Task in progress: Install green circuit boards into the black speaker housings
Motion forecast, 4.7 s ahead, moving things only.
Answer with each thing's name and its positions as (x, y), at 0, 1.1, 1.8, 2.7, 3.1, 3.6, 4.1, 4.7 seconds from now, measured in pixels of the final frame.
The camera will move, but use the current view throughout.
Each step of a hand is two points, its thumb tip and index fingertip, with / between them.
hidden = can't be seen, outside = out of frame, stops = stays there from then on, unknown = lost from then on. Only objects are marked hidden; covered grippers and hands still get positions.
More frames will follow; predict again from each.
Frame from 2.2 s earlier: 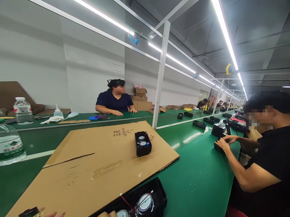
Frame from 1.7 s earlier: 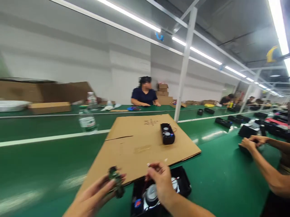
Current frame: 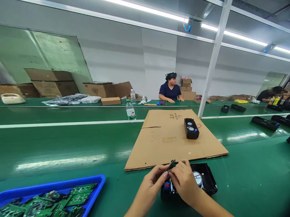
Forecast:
green circuit board: (170, 167) (174, 170) (177, 173) (178, 173) (174, 170) (174, 171) (176, 174) (180, 176)
left hand: (169, 173)/(169, 170) (179, 173)/(175, 163) (179, 176)/(180, 166) (180, 175)/(183, 172) (174, 173)/(174, 166) (175, 175)/(174, 164) (177, 175)/(176, 165) (178, 178)/(184, 174)
right hand: (172, 172)/(169, 178) (183, 178)/(181, 179) (182, 177)/(181, 183) (183, 175)/(181, 174) (186, 170)/(183, 171) (182, 177)/(179, 182) (183, 178)/(180, 184) (183, 180)/(182, 184)

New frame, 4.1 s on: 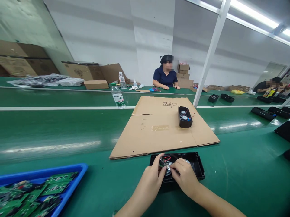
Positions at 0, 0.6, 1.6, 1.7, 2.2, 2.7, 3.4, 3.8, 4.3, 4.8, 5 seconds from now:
black speaker housing: (177, 169) (177, 169) (175, 171) (174, 171) (236, 157) (259, 163) (259, 163) hidden hidden hidden hidden
green circuit board: (164, 163) (168, 166) (165, 163) (164, 163) (227, 144) (244, 145) hidden hidden hidden hidden hidden
black speaker housing: (185, 117) (185, 117) (185, 117) (185, 117) (185, 117) (185, 117) (173, 146) (174, 162) (170, 177) stops
green circuit board: hidden hidden hidden hidden hidden hidden hidden hidden (51, 199) (52, 192) (102, 175)
left hand: (165, 165)/(165, 154) (165, 168)/(173, 163) (164, 167)/(170, 161) (164, 167)/(169, 160) (155, 152)/(151, 145) (156, 154)/(155, 147) (157, 155)/(156, 143) (151, 152)/(154, 148) (56, 207)/(68, 190) (55, 178)/(60, 173) (107, 160)/(112, 157)
right hand: (171, 167)/(168, 172) (171, 169)/(171, 173) (182, 185)/(177, 150) (187, 187)/(179, 151) (236, 162)/(244, 152) (197, 132)/(198, 124) (186, 139)/(179, 139) (179, 164)/(177, 166) (147, 200)/(138, 195) (149, 166)/(148, 161) (147, 170)/(147, 170)

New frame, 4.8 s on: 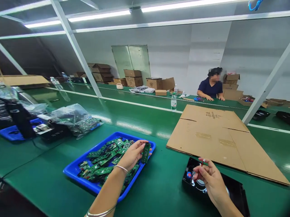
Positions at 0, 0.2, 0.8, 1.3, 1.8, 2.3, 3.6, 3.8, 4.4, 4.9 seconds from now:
green circuit board: (146, 153) (166, 155) (191, 162) (193, 172) (190, 173) (192, 173) (192, 174) (191, 174) (188, 178) (201, 177)
left hand: (148, 145)/(149, 143) (169, 146)/(172, 146) (194, 153)/(194, 152) (200, 167)/(202, 159) (199, 170)/(198, 162) (200, 170)/(200, 168) (201, 170)/(198, 168) (200, 171)/(198, 168) (194, 177)/(194, 169) (203, 182)/(202, 175)
right hand: (200, 165)/(197, 161) (198, 167)/(194, 168) (198, 167)/(196, 168) (200, 173)/(197, 179) (200, 172)/(195, 177) (199, 173)/(195, 178) (199, 174)/(197, 183) (199, 174)/(197, 182) (218, 170)/(211, 171) (214, 188)/(212, 194)

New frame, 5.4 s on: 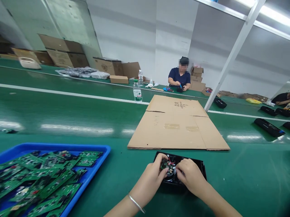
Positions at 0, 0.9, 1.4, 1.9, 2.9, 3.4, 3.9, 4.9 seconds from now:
left hand: (167, 167)/(169, 162) (169, 171)/(169, 168) (167, 173)/(169, 171) (168, 172)/(170, 173) (164, 171)/(168, 169) (167, 165)/(166, 163) (167, 162)/(164, 159) (169, 163)/(167, 161)
right hand: (177, 168)/(177, 174) (177, 168)/(177, 177) (176, 170)/(177, 180) (175, 171)/(174, 178) (168, 178)/(169, 172) (176, 164)/(174, 166) (179, 162)/(177, 165) (175, 167)/(172, 172)

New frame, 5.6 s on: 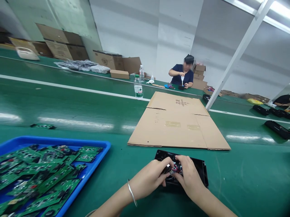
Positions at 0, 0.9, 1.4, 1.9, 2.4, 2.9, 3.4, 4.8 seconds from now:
black speaker housing: (181, 171) (182, 170) (245, 176) (277, 183) (262, 170) (262, 170) (262, 170) hidden
green circuit board: (171, 168) (169, 165) (234, 162) (262, 166) hidden hidden hidden hidden
black speaker housing: (182, 87) (182, 87) (182, 87) (182, 87) (182, 87) (173, 103) (160, 134) (177, 170)
green circuit board: (43, 126) (43, 126) (43, 126) (43, 126) (43, 126) (43, 126) (43, 126) (92, 117)
left hand: (168, 172)/(173, 173) (171, 165)/(170, 160) (164, 158)/(164, 147) (171, 155)/(166, 142) (167, 155)/(167, 143) (170, 158)/(168, 144) (167, 147)/(155, 135) (110, 119)/(110, 119)
right hand: (175, 170)/(174, 162) (180, 196)/(175, 155) (242, 175)/(246, 158) (258, 161)/(273, 158) (178, 131)/(178, 122) (168, 115)/(170, 112) (179, 138)/(176, 136) (170, 162)/(164, 162)

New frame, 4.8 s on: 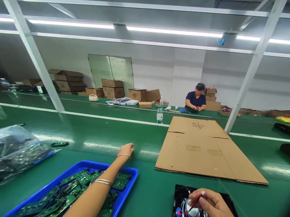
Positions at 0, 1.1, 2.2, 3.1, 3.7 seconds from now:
green circuit board: (132, 146) (192, 188) (196, 186) (201, 195) (203, 197)
left hand: (139, 147)/(138, 146) (188, 195)/(193, 182) (190, 191)/(189, 183) (194, 202)/(198, 188) (195, 203)/(198, 192)
right hand: (198, 198)/(191, 198) (189, 202)/(188, 209) (195, 204)/(193, 212) (200, 202)/(199, 213) (200, 203)/outside

